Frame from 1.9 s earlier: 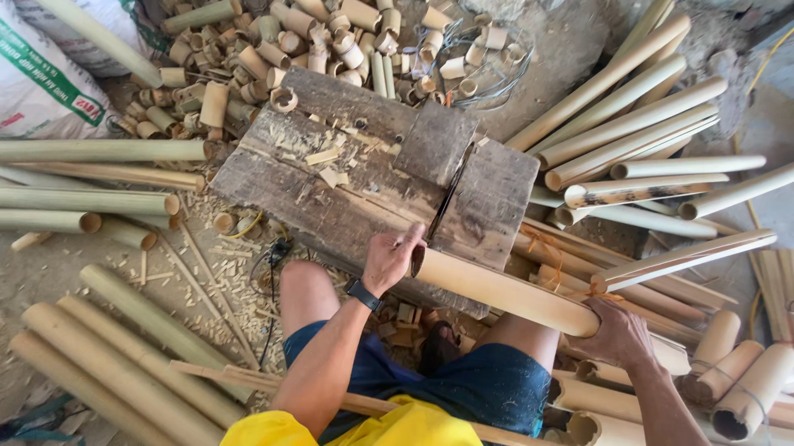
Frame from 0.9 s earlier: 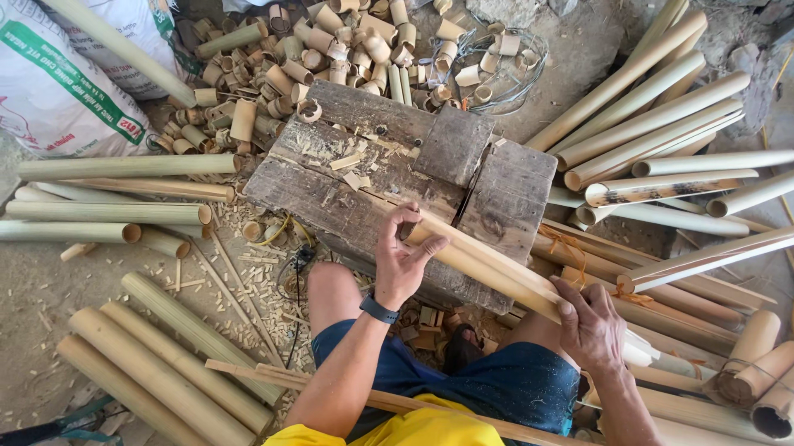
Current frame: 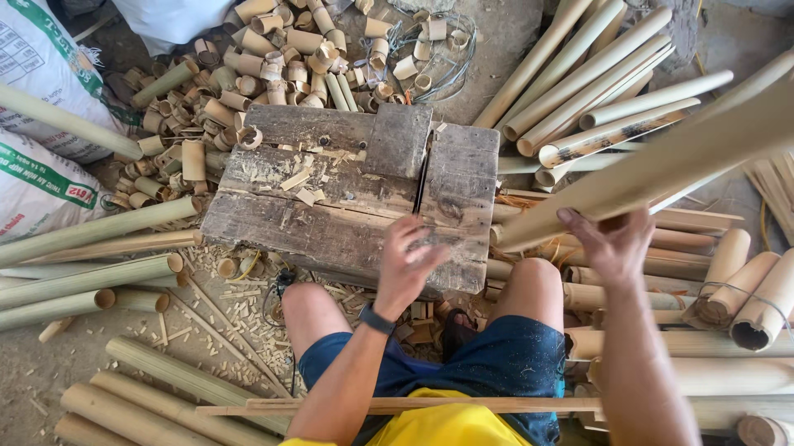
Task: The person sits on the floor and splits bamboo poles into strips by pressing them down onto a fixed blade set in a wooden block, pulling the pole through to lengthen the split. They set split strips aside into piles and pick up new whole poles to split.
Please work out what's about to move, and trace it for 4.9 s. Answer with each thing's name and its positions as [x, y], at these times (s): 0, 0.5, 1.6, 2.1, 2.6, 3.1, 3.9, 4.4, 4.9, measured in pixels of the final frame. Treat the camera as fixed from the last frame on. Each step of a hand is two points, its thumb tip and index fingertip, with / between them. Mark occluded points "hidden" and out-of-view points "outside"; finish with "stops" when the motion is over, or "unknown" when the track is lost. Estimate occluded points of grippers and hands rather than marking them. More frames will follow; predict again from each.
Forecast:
pale bamboo tube: [645, 167] [530, 238] [546, 236] [546, 230] [542, 227] [557, 239] [587, 394] outside hidden
left hand: [446, 251]/[415, 217] [478, 208]/[468, 210] [514, 248]/[498, 204] [520, 239]/[502, 188] [528, 240]/[516, 190] [505, 260]/[503, 200] [439, 241]/[410, 173] [443, 420]/[445, 377] [422, 415]/[412, 382]
right hand: [563, 216]/[582, 194] [560, 277]/[577, 232] [575, 262]/[587, 220] [576, 259]/[600, 231] [573, 259]/[593, 228] [581, 269]/[598, 233] outside/[620, 426] outside outside

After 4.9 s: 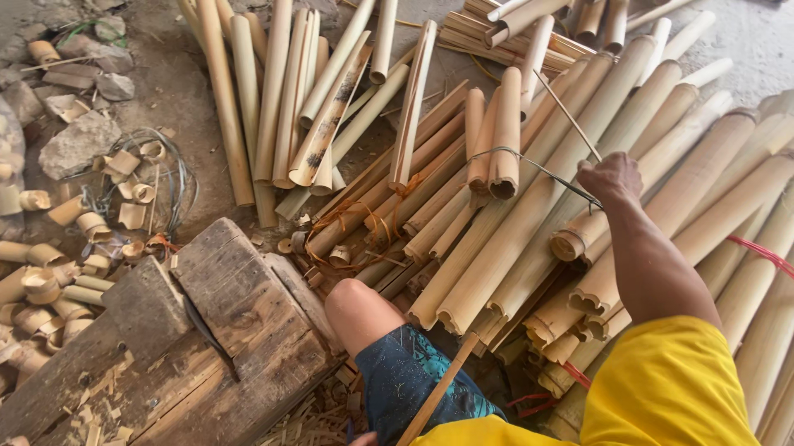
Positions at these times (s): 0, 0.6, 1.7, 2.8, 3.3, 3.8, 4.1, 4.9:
long split bamboo tube: [648, 171] [649, 182] [497, 289] [340, 214] [335, 210] [332, 204] [325, 201] [279, 314]
thin bamboo sliver: [568, 116] [514, 177] hidden hidden hidden hidden hidden hidden
left hand: [398, 434]/[376, 415] [439, 391]/[427, 360] [296, 397]/[286, 373] [309, 270]/[262, 252] [310, 259]/[270, 231] [310, 256]/[272, 227] [289, 238]/[261, 226] [199, 393]/[164, 412]
right hand: [575, 165]/[594, 174] [561, 247]/[582, 214] [480, 292]/[465, 278] [375, 216]/[351, 193] [364, 223]/[358, 183] [347, 224]/[365, 180] [327, 204]/[363, 182] [328, 276]/[312, 266]

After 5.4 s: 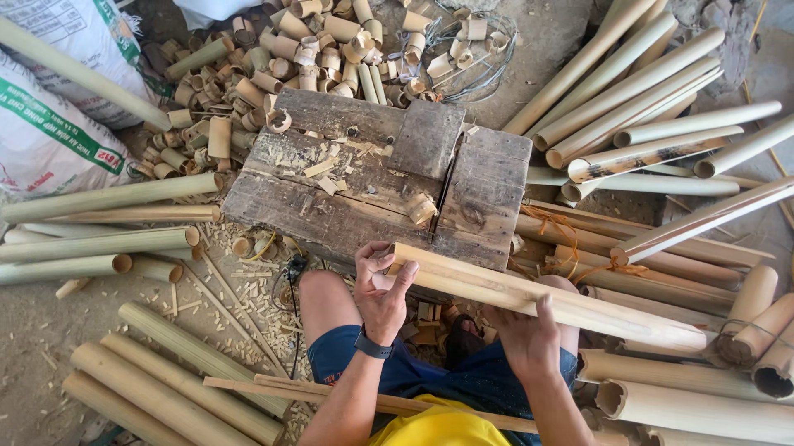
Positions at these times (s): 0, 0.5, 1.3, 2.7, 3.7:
long split bamboo tube: [546, 301] [761, 239] [538, 257] [548, 237] [559, 240]
left hand: [415, 266]/[397, 261] [419, 171]/[413, 175] [477, 219]/[478, 228] [427, 172]/[414, 185] [434, 167]/[418, 187]
right hand: [542, 301]/[521, 289] [686, 260]/[720, 245] [562, 292]/[577, 255] [560, 263]/[588, 232] [558, 245]/[597, 256]

